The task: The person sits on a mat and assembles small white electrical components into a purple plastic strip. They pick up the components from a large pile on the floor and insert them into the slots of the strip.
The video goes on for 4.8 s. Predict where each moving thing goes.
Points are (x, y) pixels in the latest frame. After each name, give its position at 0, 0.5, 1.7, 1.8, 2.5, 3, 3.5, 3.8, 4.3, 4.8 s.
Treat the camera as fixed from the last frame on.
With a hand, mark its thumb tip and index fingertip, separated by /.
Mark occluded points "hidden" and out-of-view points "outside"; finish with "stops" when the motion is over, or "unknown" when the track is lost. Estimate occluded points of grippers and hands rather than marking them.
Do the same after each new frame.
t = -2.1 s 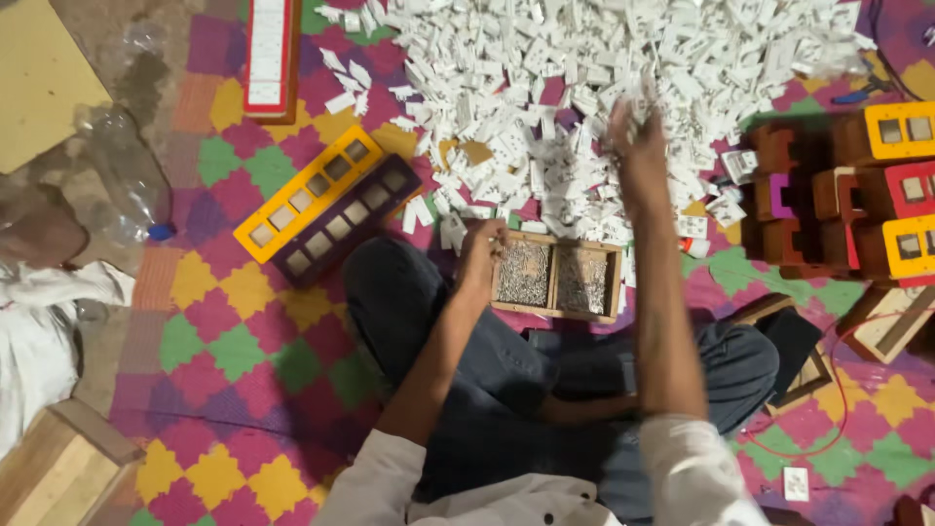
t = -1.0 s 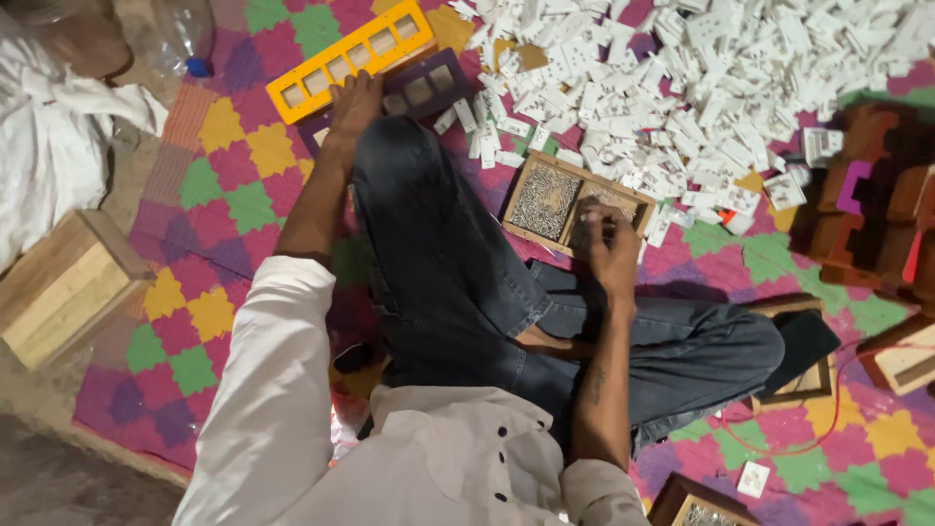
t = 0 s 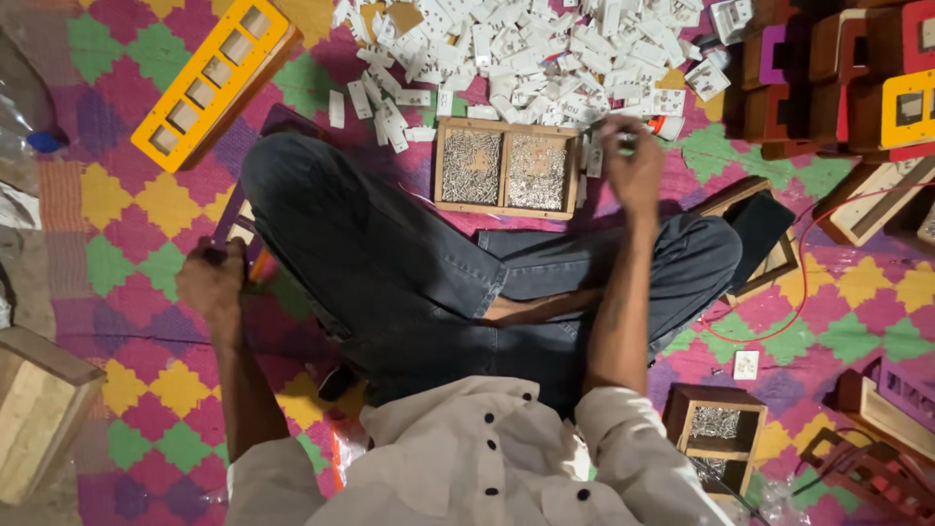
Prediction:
purple slotted plastic strip: (251, 190) (247, 178) (245, 193) (240, 187) (153, 25) (501, 36) (525, 91) (546, 134) (555, 113) (475, 77)
long open wooden box: (260, 219) (251, 207) (245, 220) (238, 205) stops
white electrical component: hidden hidden hidden hidden hidden hidden (499, 168) (487, 180) (478, 149) (459, 139)
left hand: (234, 245)/(218, 254) (224, 242)/(196, 242) (217, 252)/(192, 262) (200, 251)/(188, 261) (180, 160)/(162, 109) (458, 128)/(454, 86) (460, 127)/(484, 118) (486, 150)/(510, 146) (482, 157)/(488, 119) (472, 154)/(465, 139)
right hand: (608, 130)/(608, 124) (655, 136)/(665, 131) (630, 126)/(632, 121) (626, 125)/(629, 122) (629, 130)/(632, 127) (652, 48)/(660, 5) (527, 166)/(526, 150) (501, 177)/(490, 164) (501, 158)/(515, 148) (455, 196)/(463, 192)

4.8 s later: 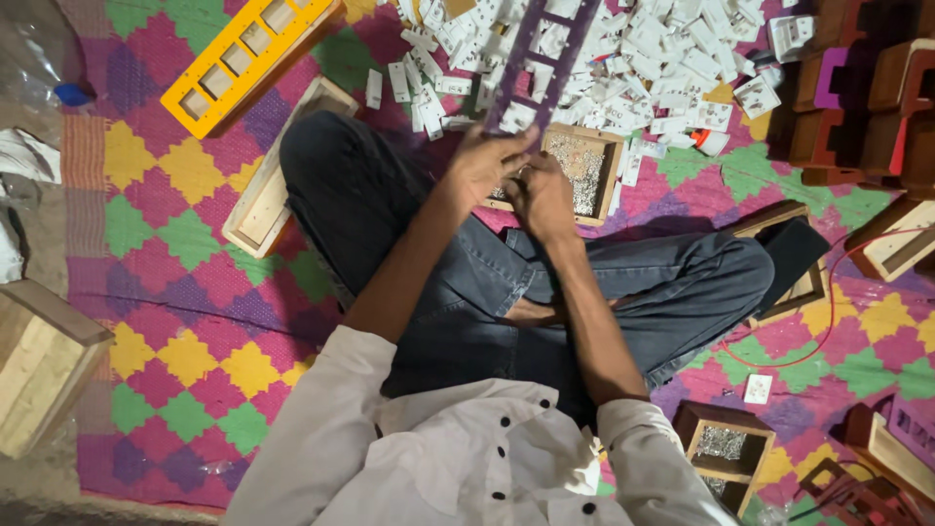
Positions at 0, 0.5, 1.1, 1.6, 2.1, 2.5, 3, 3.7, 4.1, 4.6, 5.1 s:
purple slotted plastic strip: (544, 51) (600, 75) (577, 81) (553, 91) (566, 89) (573, 84) (553, 82) (522, 58) (548, 62) (606, 80) (566, 81)
white electrical component: (516, 118) (542, 140) (544, 133) (540, 132) (546, 141) (544, 141) (536, 130) (522, 120) (533, 139) (548, 159) (538, 152)
white electrical component: hidden hidden hidden hidden hidden hidden hidden hidden (636, 119) (568, 130) (549, 125)
left hand: (529, 136)/(522, 117) (554, 163)/(549, 123) (555, 155)/(550, 124) (548, 155)/(540, 119) (550, 163)/(547, 130) (547, 163)/(547, 128) (536, 148)/(534, 125) (536, 144)/(520, 98) (561, 148)/(546, 120) (569, 184)/(553, 107) (569, 170)/(559, 119)
right hand: (506, 181)/(514, 176) (571, 153)/(567, 148) (580, 149)/(577, 132) (571, 176)/(567, 163) (574, 154)/(571, 149) (562, 154)/(561, 146) (550, 154)/(561, 143) (611, 142)/(612, 135) (624, 127)/(634, 112) (599, 145)/(595, 129) (521, 182)/(522, 171)

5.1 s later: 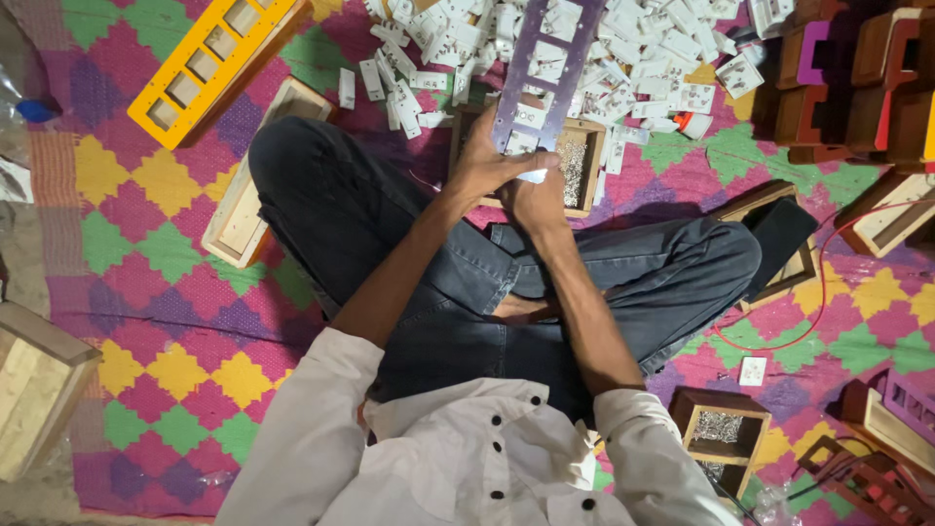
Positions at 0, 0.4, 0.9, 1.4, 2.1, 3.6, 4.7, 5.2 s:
purple slotted plastic strip: (546, 70) (561, 69) (565, 70) (571, 77) (577, 76) (536, 50) (565, 52) (544, 51)
white electrical component: (530, 117) (536, 124) (535, 127) (540, 128) (545, 132) (520, 119) (531, 131) (520, 124)
left hand: (553, 163)/(541, 110) (554, 168)/(545, 116) (554, 171)/(545, 119) (555, 173)/(552, 123) (549, 174)/(546, 124) (541, 156)/(528, 114) (541, 171)/(539, 123) (528, 166)/(526, 120)
right hand: (507, 175)/(507, 164) (528, 176)/(524, 163) (562, 148)/(554, 137) (579, 126)/(570, 109) (568, 129)/(551, 123) (568, 168)/(564, 154) (551, 145)/(555, 132) (536, 155)/(546, 145)

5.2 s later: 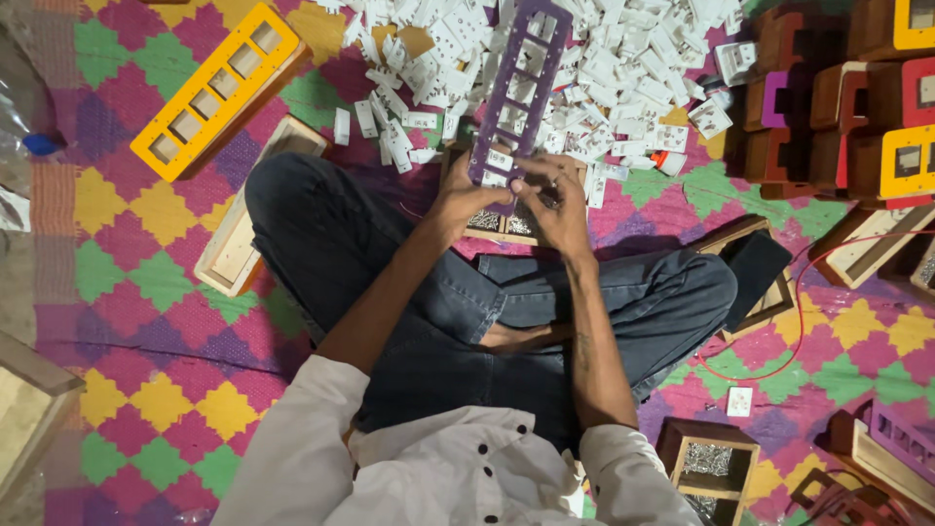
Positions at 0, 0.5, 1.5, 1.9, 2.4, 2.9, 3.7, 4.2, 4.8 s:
purple slotted plastic strip: (520, 95) (514, 96) (523, 103) (515, 112) (512, 136) stops
white electrical component: (494, 180) (490, 178) (499, 209) (499, 207) (497, 215) (493, 216) (494, 211) (493, 218) (487, 213)
white electrical component: (500, 159) (497, 157) (503, 175) (499, 174) stops
white electrical component: hidden hidden hidden hidden (620, 173) (507, 169) stops
right hand: (515, 187)/(524, 178) (515, 189)/(525, 176) (568, 141)/(582, 129) (618, 163)/(630, 151) (609, 174)/(615, 168) (536, 179)/(527, 169) (529, 185)/(528, 182) (532, 187)/(529, 182) (525, 199)/(524, 183)

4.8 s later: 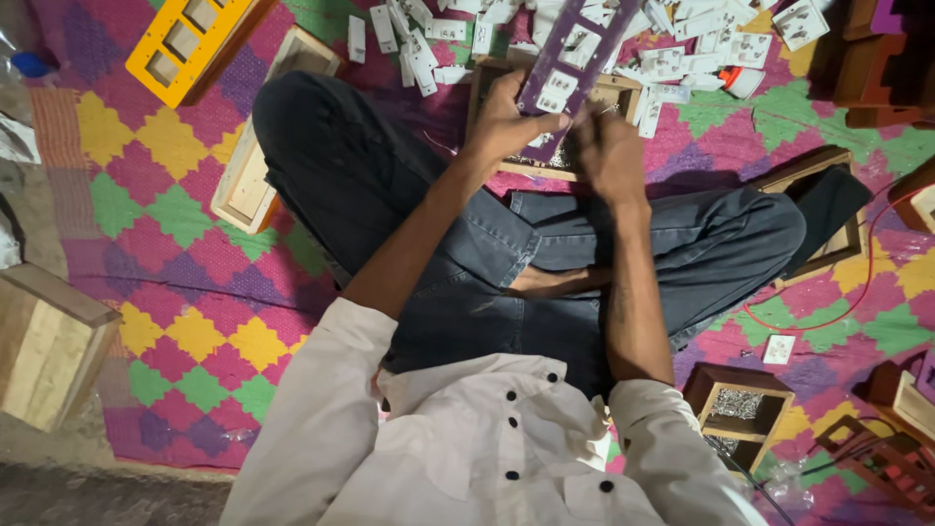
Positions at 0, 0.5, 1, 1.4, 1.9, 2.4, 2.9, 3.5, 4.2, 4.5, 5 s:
purple slotted plastic strip: (580, 50) (561, 44) (583, 60) (580, 57) (582, 62) (561, 59) (554, 55) (541, 57) (577, 76) (571, 68) (567, 72)
white electrical component: (539, 140) (533, 135) (540, 146) (532, 147) (531, 152) (532, 145) (527, 140) (533, 148) (530, 170) stops
white electrical component: (552, 101) (542, 97) (557, 111) (548, 113) (549, 115) (544, 107) (538, 101) (537, 114) (547, 144) stops
white electrical component: (561, 83) (548, 78) (565, 93) (557, 95) (558, 99) (550, 90) (544, 84) (540, 99) (556, 131) (549, 125) (549, 126)
white electrical component: hidden hidden hidden hidden hidden hidden hidden (714, 62) (566, 98) (564, 84) (562, 84)
left hand: (568, 122)/(559, 85) (556, 121)/(554, 79) (558, 131)/(543, 92) (555, 137)/(560, 88) (554, 138)/(555, 85) (549, 129)/(543, 83) (549, 123)/(548, 69) (556, 83)/(547, 72) (572, 121)/(550, 51) (567, 103)/(561, 74) (570, 105)/(559, 72)
right hand: (586, 124)/(586, 104) (573, 134)/(574, 126) (591, 125)/(591, 120) (581, 108)/(580, 101) (580, 113)/(578, 108) (567, 113)/(579, 105) (573, 116)/(585, 107) (698, 87)/(733, 53) (662, 95)/(601, 61) (550, 133)/(552, 114) (557, 120)/(555, 111)

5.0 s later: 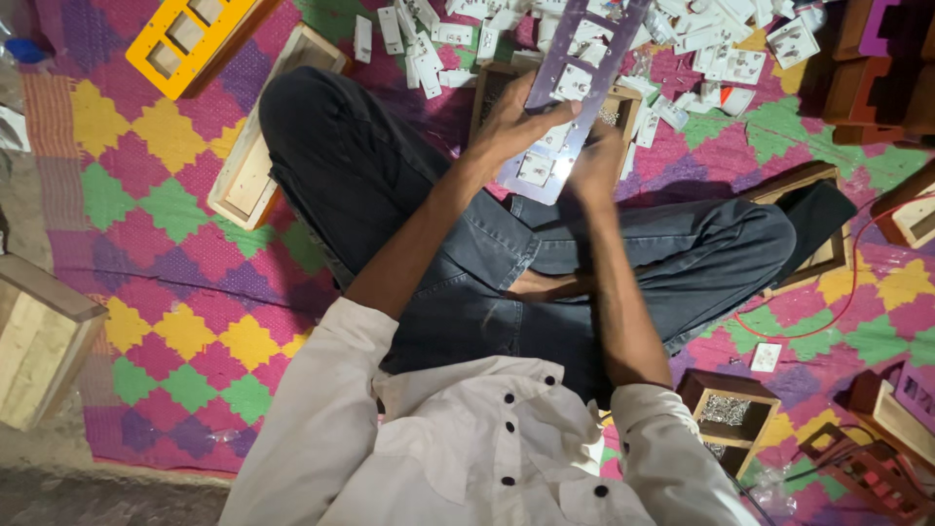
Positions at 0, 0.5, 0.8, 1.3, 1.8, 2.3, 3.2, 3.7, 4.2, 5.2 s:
purple slotted plastic strip: (577, 79) (580, 85) (580, 88) (553, 79) (555, 87) (556, 86) (554, 85) (552, 87) (536, 78) (580, 107)
white electrical component: (535, 169) (533, 173) (533, 173) (524, 166) (528, 172) (526, 171) (528, 174) (526, 175) (532, 170) (515, 205)
white electrical component: (548, 146) (547, 150) (550, 149) (536, 141) (538, 147) (538, 146) (537, 148) (535, 149) (533, 141) (532, 179)
white electrical component: (557, 131) (556, 137) (558, 138) (541, 129) (544, 136) (544, 135) (543, 133) (541, 134) (533, 123) (541, 164)
white electrical component: (571, 91) (573, 98) (574, 102) (548, 93) (550, 101) (551, 100) (552, 101) (549, 102) (535, 97) (561, 141)
left hand: (579, 111)/(568, 78) (578, 116)/(573, 85) (578, 119)/(574, 87) (554, 109)/(551, 82) (553, 116)/(554, 89) (554, 120)/(556, 91) (553, 116)/(542, 91) (552, 117)/(554, 85) (541, 83)/(546, 63) (575, 124)/(575, 72)
right hand: (563, 125)/(562, 117) (597, 114)/(581, 103) (605, 112)/(584, 117) (578, 143)/(578, 122) (579, 148)/(589, 151) (583, 151)/(589, 145) (564, 128)/(574, 113) (562, 124)/(572, 113) (610, 67)/(643, 53) (616, 106)/(599, 98)

